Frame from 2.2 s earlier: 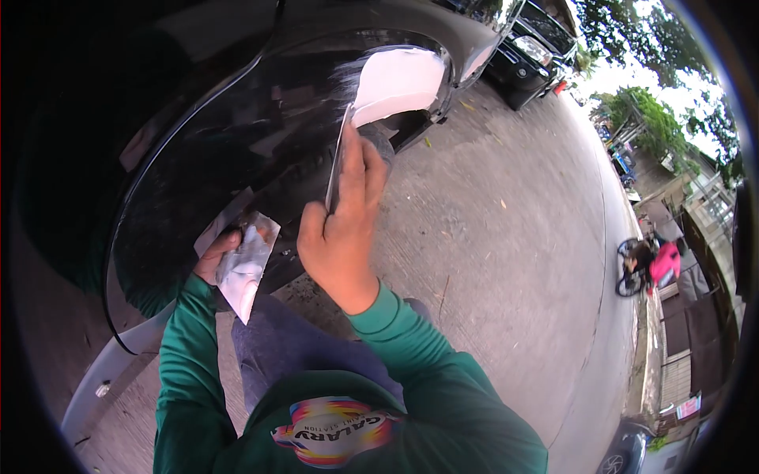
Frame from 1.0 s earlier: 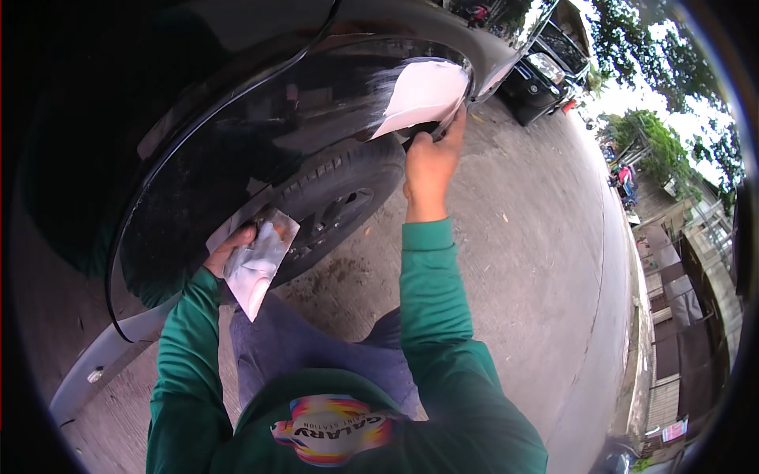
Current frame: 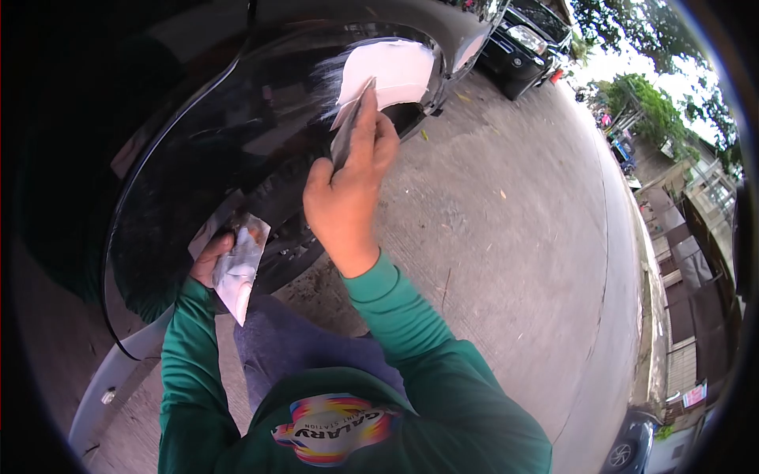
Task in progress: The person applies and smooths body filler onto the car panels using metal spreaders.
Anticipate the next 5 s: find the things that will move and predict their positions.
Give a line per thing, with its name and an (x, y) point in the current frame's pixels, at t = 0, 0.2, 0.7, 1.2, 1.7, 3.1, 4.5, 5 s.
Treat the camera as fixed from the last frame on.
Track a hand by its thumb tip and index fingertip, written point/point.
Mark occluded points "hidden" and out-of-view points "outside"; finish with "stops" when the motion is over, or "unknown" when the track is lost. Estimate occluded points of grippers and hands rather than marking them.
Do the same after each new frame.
metal spreader with filler: (241, 267) (239, 266) (300, 224) (357, 181) (357, 205) (263, 225) (323, 230) (335, 237)
wide metal spreader: (350, 127) (336, 141) (357, 220) (440, 238) (411, 243) (372, 203) (416, 232) (398, 253)
left hand: (227, 238)/(235, 194) (228, 236)/(237, 200) (289, 203)/(306, 194) (333, 151)/(358, 140) (345, 181)/(374, 180) (246, 198)/(265, 183) (317, 200)/(330, 201) (330, 210)/(343, 209)
right hand: (334, 161)/(377, 89) (326, 173)/(361, 99) (361, 251)/(363, 190) (431, 265)/(447, 212) (402, 268)/(402, 242) (373, 221)/(375, 176) (423, 254)/(396, 232) (396, 274)/(370, 263)

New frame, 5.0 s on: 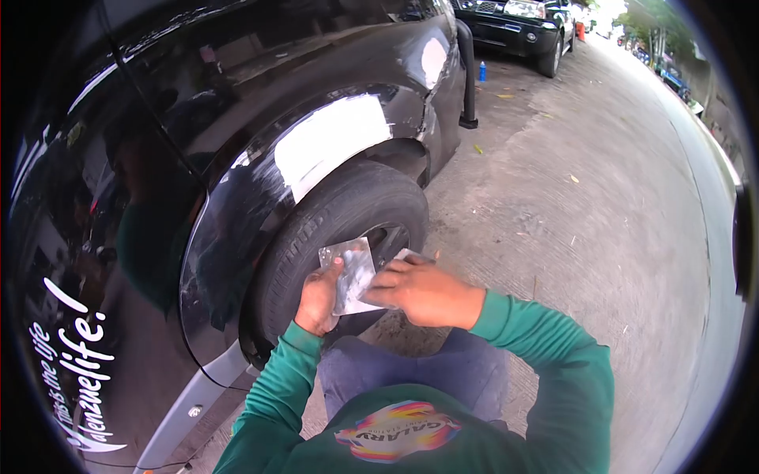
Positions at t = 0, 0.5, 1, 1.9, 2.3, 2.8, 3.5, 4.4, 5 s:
metal spreader with filler: (351, 276) (369, 258) (330, 275) (294, 279) (292, 281) (295, 280) (296, 283) (298, 287) (308, 288)
wide metal spreader: (396, 278) (406, 273) (428, 219) (372, 113) (350, 122) (313, 146) (264, 208) (386, 128) (371, 133)
left hand: (338, 256)/(354, 252) (352, 242)/(373, 231) (312, 257)/(336, 249) (275, 263)/(293, 251) (273, 264)/(294, 251) (276, 264)/(296, 253) (278, 264)/(297, 252) (277, 267)/(300, 255) (286, 271)/(308, 257)
right hand: (398, 298)/(370, 292) (412, 297)/(386, 277) (443, 242)/(430, 209) (371, 125)/(368, 93) (348, 136)/(346, 97) (318, 169)/(312, 120) (290, 244)/(266, 193) (378, 121)/(370, 90) (363, 128)/(356, 97)

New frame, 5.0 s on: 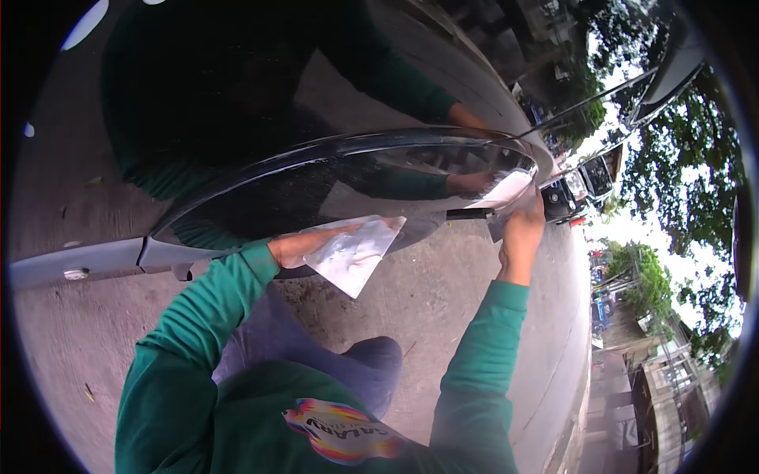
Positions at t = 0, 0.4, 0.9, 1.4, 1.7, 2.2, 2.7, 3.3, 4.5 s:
metal spreader with filler: (353, 252) (357, 255) (357, 255) (355, 251) (350, 247) (399, 269) (369, 267) (336, 229) (325, 224)
wide metal spreader: (511, 211) (510, 209) (507, 209) (496, 210) (460, 235) (425, 318) (427, 298) (506, 221) (509, 227)
left hand: (357, 222)/(373, 223) (346, 224)/(360, 229) (357, 226)/(373, 231) (359, 224)/(373, 226) (360, 216)/(377, 220) (399, 249)/(416, 253) (374, 238)/(389, 243) (345, 202)/(353, 202) (335, 198)/(343, 199)
right hand: (517, 207)/(529, 182) (517, 207)/(532, 179) (513, 207)/(532, 176) (500, 221)/(522, 179) (459, 293)/(471, 230) (399, 343)/(410, 326) (414, 318)/(434, 289) (492, 226)/(526, 220) (492, 232)/(525, 228)

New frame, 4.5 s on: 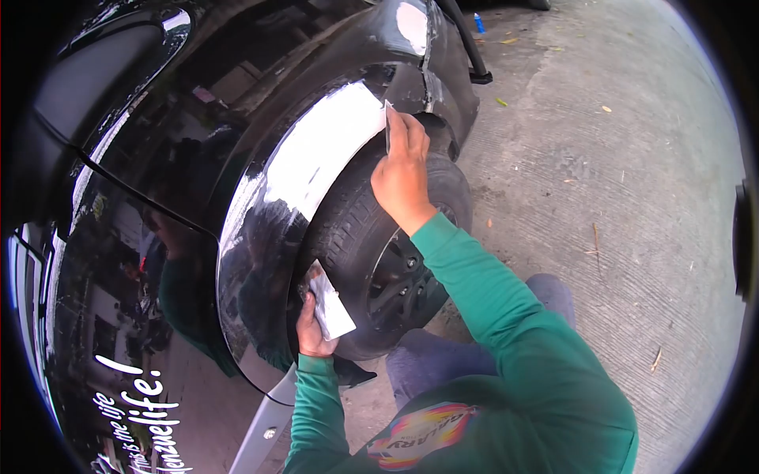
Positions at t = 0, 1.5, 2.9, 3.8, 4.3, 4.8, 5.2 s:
metal spreader with filler: (325, 303) (427, 205) (455, 155) (368, 364) (370, 379) (375, 371) (375, 384)
wide metal spreader: (388, 128) (512, 199) (588, 137) (448, 133) (367, 88) (319, 139) (314, 144)
left hand: (304, 292)/(321, 277) (413, 185)/(427, 185) (442, 110)/(473, 138) (367, 333)/(377, 351) (368, 349)/(382, 367) (370, 341)/(388, 360) (370, 356)/(387, 371)
right hand: (392, 149)/(392, 105) (534, 231)/(506, 183) (634, 202)/(565, 96) (514, 101)/(458, 108) (377, 126)/(343, 93) (325, 182)/(286, 151) (316, 187)/(282, 156)

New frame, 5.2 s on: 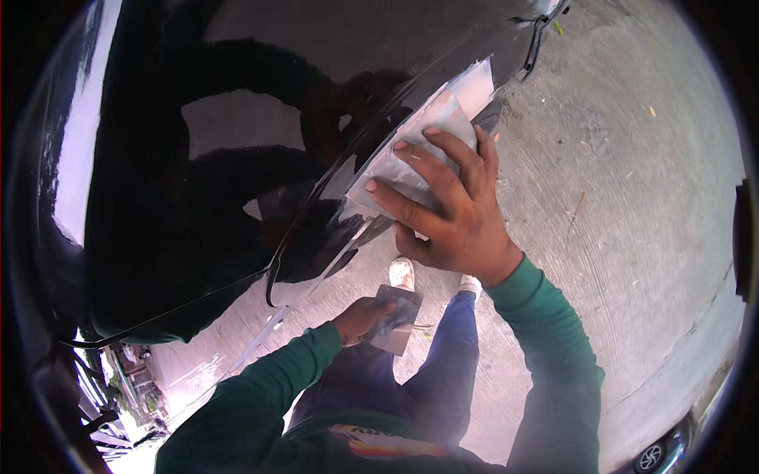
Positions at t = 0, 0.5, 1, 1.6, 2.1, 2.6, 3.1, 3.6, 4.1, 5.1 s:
wide metal spreader: (413, 159) (421, 179) (455, 174) (434, 136) (455, 182) (456, 121) (459, 146) (445, 142) (436, 168) (480, 104)
right hand: (406, 216)/(376, 187) (411, 224)/(384, 207) (442, 226)/(418, 197) (427, 190)/(395, 161) (447, 224)/(423, 199) (447, 174)/(421, 136) (446, 193)/(427, 161) (436, 200)/(406, 167) (421, 217)/(398, 192) (467, 149)/(451, 111)

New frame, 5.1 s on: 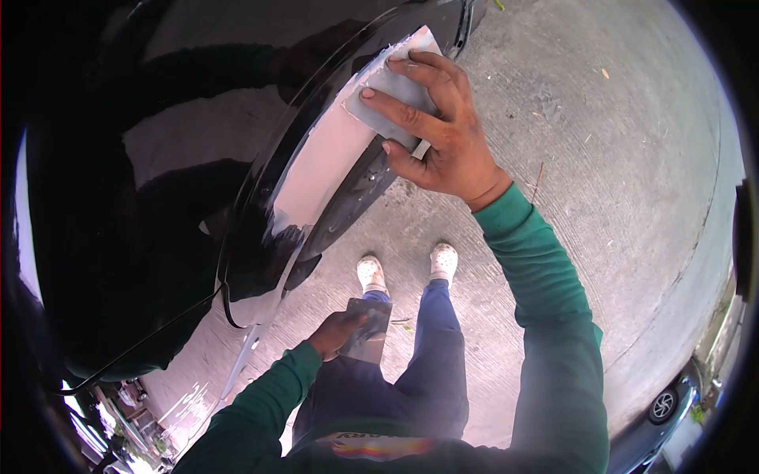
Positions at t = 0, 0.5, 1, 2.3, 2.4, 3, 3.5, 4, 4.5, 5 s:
metal spreader with filler: (365, 331) (367, 329) (367, 329) (396, 289) (393, 278) (372, 269) (365, 301) (359, 302) (360, 304) (364, 312)
wide metal spreader: (397, 89) (421, 150) (407, 83) (473, 317) (485, 309) (449, 302) (397, 110) (382, 108) (386, 139) (374, 167)
left hand: (363, 312)/(370, 317) (367, 310)/(372, 315) (368, 312)/(373, 315) (388, 260)/(404, 257) (390, 267)/(392, 255) (362, 247)/(369, 245) (357, 279)/(368, 282) (352, 283)/(361, 289) (353, 283)/(363, 288) (357, 293)/(367, 297)
right hand: (393, 138)/(364, 103) (417, 194)/(395, 159) (405, 132)/(377, 93) (456, 342)/(461, 310) (469, 337)/(476, 303) (441, 332)/(422, 299) (395, 157)/(364, 112) (386, 152)/(356, 105) (390, 176)/(357, 147) (379, 219)/(342, 185)

